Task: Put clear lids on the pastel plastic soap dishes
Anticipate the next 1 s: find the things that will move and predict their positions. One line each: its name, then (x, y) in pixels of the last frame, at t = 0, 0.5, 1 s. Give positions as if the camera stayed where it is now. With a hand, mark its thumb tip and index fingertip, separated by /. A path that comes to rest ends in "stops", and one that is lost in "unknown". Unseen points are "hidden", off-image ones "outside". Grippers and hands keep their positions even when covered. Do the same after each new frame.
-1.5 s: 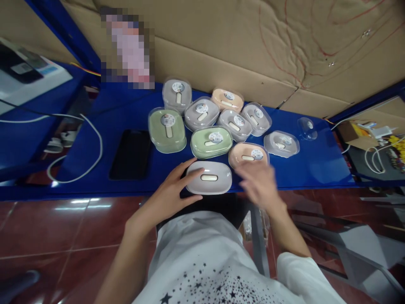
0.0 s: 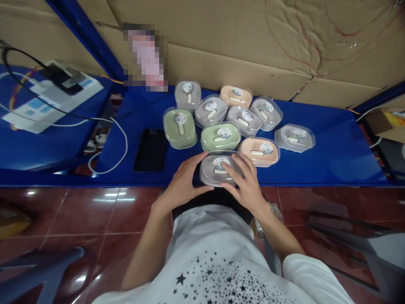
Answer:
clear plastic lid with round sticker: (221, 167) (219, 170) (229, 175)
lavender-grey soap dish base: (220, 171) (220, 174) (228, 177)
right hand: (222, 182)/(222, 162) (221, 188)/(222, 170) (228, 190)/(227, 174)

